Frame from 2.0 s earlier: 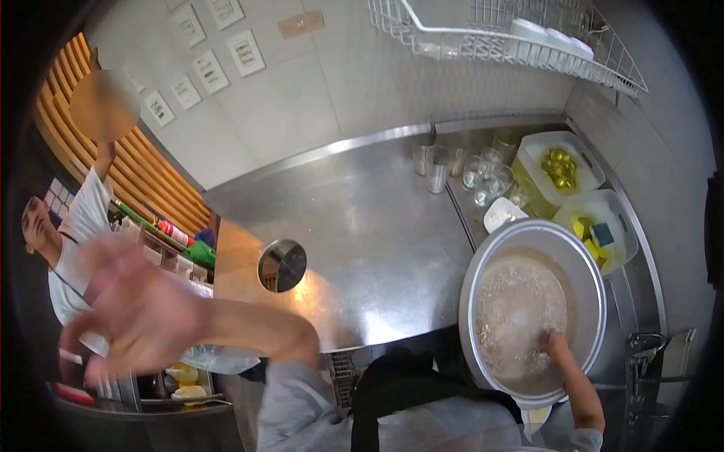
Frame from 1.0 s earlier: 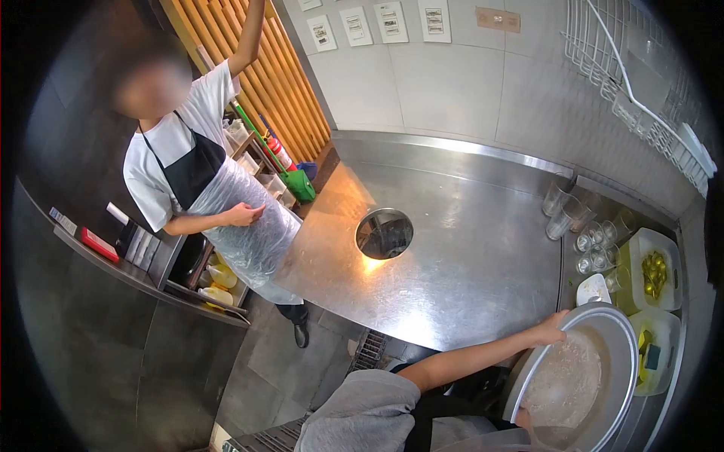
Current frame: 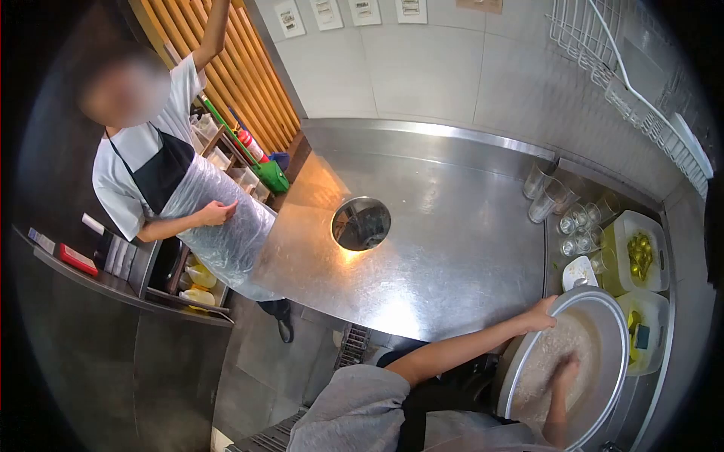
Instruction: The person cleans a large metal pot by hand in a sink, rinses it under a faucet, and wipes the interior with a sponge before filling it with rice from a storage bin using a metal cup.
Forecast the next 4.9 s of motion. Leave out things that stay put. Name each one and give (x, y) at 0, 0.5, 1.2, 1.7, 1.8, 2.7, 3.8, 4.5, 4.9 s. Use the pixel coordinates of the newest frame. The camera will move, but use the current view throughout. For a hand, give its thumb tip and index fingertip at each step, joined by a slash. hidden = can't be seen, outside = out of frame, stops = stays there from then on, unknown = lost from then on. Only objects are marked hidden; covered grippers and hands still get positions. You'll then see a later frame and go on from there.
large metal pot: (563, 371) (565, 371) (551, 375) (545, 374) (545, 373) (555, 363) (553, 366) stops
small gray scouring pad: hidden hidden (520, 395) (543, 383) (547, 381) (577, 362) hidden (540, 350) hidden
left hand: (555, 323)/(563, 304) (554, 324)/(562, 306) (554, 322)/(561, 308) (553, 323)/(561, 311) (553, 322)/(560, 309) (357, 233)/(383, 219) (534, 319)/(539, 293) (541, 320)/(549, 299) (543, 319)/(551, 298)
right hand: (565, 359)/(565, 355) (520, 376)/(525, 371) (523, 404)/(529, 400) (560, 326)/(564, 326) (531, 341)/(533, 338) (575, 358)/(586, 353) (540, 321)/(545, 316) (528, 360)/(533, 356) (516, 355)/(519, 352)

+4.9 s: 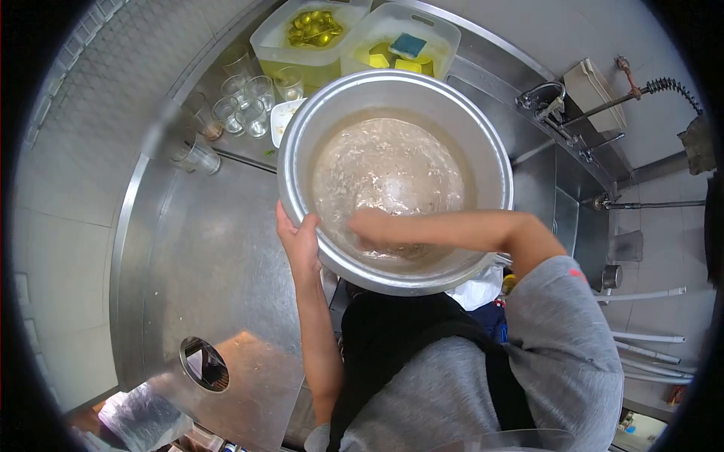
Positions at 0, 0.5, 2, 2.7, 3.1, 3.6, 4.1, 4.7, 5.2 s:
large metal pot: (395, 182) (393, 184) (402, 164) (385, 174) stops
small gray scouring pad: hidden hidden (363, 160) (357, 150) (357, 149) (351, 131) (375, 159) (406, 197) (361, 178)
left hand: (314, 218)/(292, 194) (312, 218)/(293, 193) (313, 203)/(284, 189) (302, 201)/(285, 180) stops
right hand: (366, 234)/(364, 228) (377, 138)/(381, 133) (351, 168)/(353, 159) (355, 163)/(358, 156) (354, 169)/(358, 161) (350, 141)/(354, 134) (433, 172)/(433, 169) (405, 207)/(407, 200) (364, 189)/(367, 186)

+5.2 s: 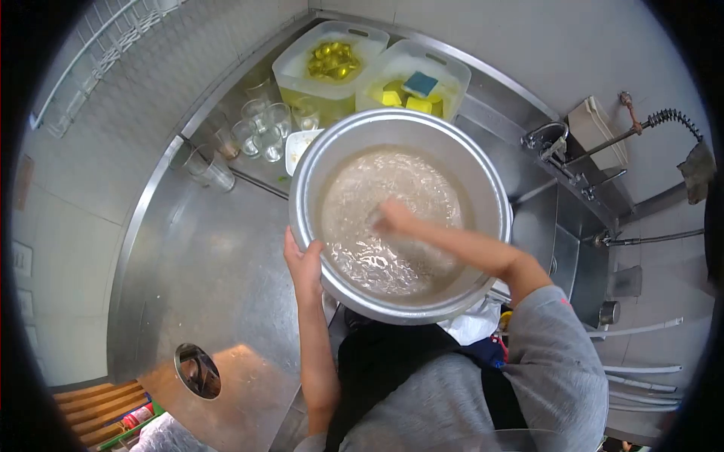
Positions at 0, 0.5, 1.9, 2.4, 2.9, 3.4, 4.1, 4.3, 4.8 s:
large metal pot: (399, 216) (397, 216) (424, 231) (510, 221) (540, 189) (536, 175) (538, 176) (567, 182) (556, 179)
small gray scouring pad: (377, 220) (410, 259) (506, 199) (563, 232) (537, 228) (503, 218) (526, 208) (547, 177) hidden
left hand: (318, 242)/(303, 218) (319, 244)/(303, 220) (318, 249)/(305, 222) (444, 153)/(443, 137) (569, 125)/(569, 123) (600, 199)/(601, 190) (589, 162)/(590, 160) (556, 152)/(556, 150) (539, 155)/(538, 152)
right hand: (379, 232)/(381, 228) (414, 266)/(412, 256) (507, 201)/(508, 199) (567, 236)/(561, 234) (539, 232)/(536, 230) (506, 221)/(501, 218) (531, 207)/(528, 208) (543, 176)/(546, 172) (532, 147)/(534, 139)

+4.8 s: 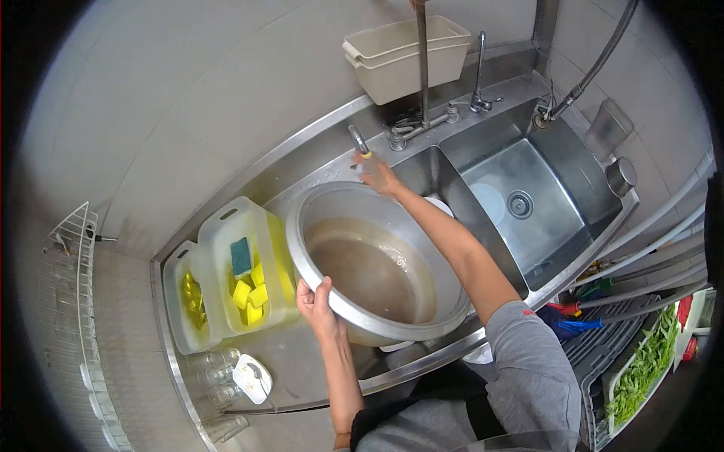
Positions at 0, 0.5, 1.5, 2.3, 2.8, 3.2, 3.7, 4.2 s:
large metal pot: (379, 262) (380, 262) (374, 263) (351, 310) (330, 386) (325, 432) (326, 417) (335, 395)
small gray scouring pad: hidden hidden (403, 221) hidden hidden hidden hidden (354, 31)
left hand: (327, 278)/(319, 285) (333, 277)/(326, 280) (343, 276)/(339, 278) (342, 279)/(341, 290) (254, 432)/(256, 420) outside outside/(281, 448) outside
right hand: (363, 181)/(357, 168) (407, 259)/(396, 251) (394, 208)/(392, 211) (385, 163)/(369, 156) (410, 268)/(415, 271) (356, 346)/(372, 340) (350, 327)/(356, 320) (349, 36)/(348, 23)

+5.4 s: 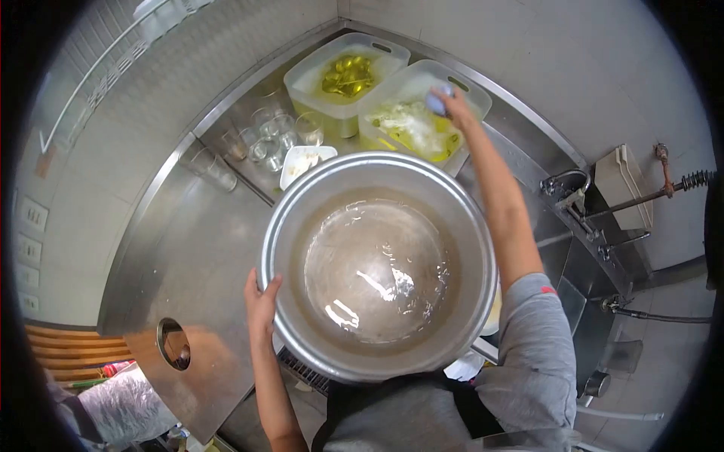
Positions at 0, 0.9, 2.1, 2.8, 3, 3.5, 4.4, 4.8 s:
large metal pot: (378, 267) (360, 281) (368, 280) (362, 282) (361, 283) (365, 280) stops
blue sponge with green pad: (438, 101) (332, 218) (310, 289) (413, 216) (422, 298) (347, 198) (364, 329) (326, 315)
left hand: (278, 277)/(267, 267) (277, 281)/(263, 259) (278, 283)/(262, 257) (278, 287)/(264, 260) (278, 287)/(263, 260) (277, 290)/(261, 261) (276, 284)/(255, 257) (277, 286)/(261, 260)
right hand: (433, 91)/(440, 92) (345, 231)/(341, 225) (324, 309)/(321, 308) (411, 234)/(407, 230) (430, 311)/(427, 307) (353, 220)/(353, 219) (372, 335)/(366, 333) (335, 323)/(332, 320)

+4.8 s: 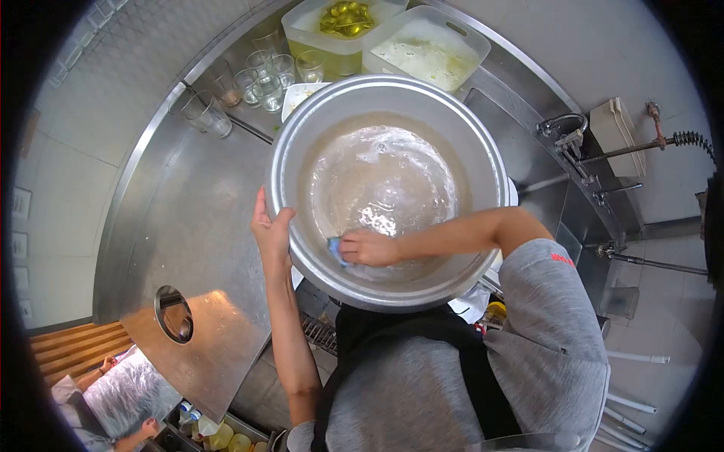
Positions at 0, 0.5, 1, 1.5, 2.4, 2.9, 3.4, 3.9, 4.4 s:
blue sponge with green pad: (338, 250) (416, 153) (302, 177) (437, 270) (446, 158) (321, 175) (423, 268) (404, 286) (420, 49)
left hand: (291, 211)/(270, 187) (291, 219)/(268, 196) (286, 207)/(269, 196) (275, 202)/(264, 192) (279, 199)/(269, 189) (281, 200)/(270, 189) (283, 200)/(275, 190) (282, 194)/(269, 185) (285, 190)/(277, 183)
right hand: (350, 255)/(346, 253) (417, 163)/(416, 162) (306, 161)/(303, 171) (448, 260)/(427, 258) (451, 179)/(445, 177) (330, 194)/(327, 189) (400, 266)/(404, 259) (414, 284)/(403, 275) (422, 52)/(424, 47)

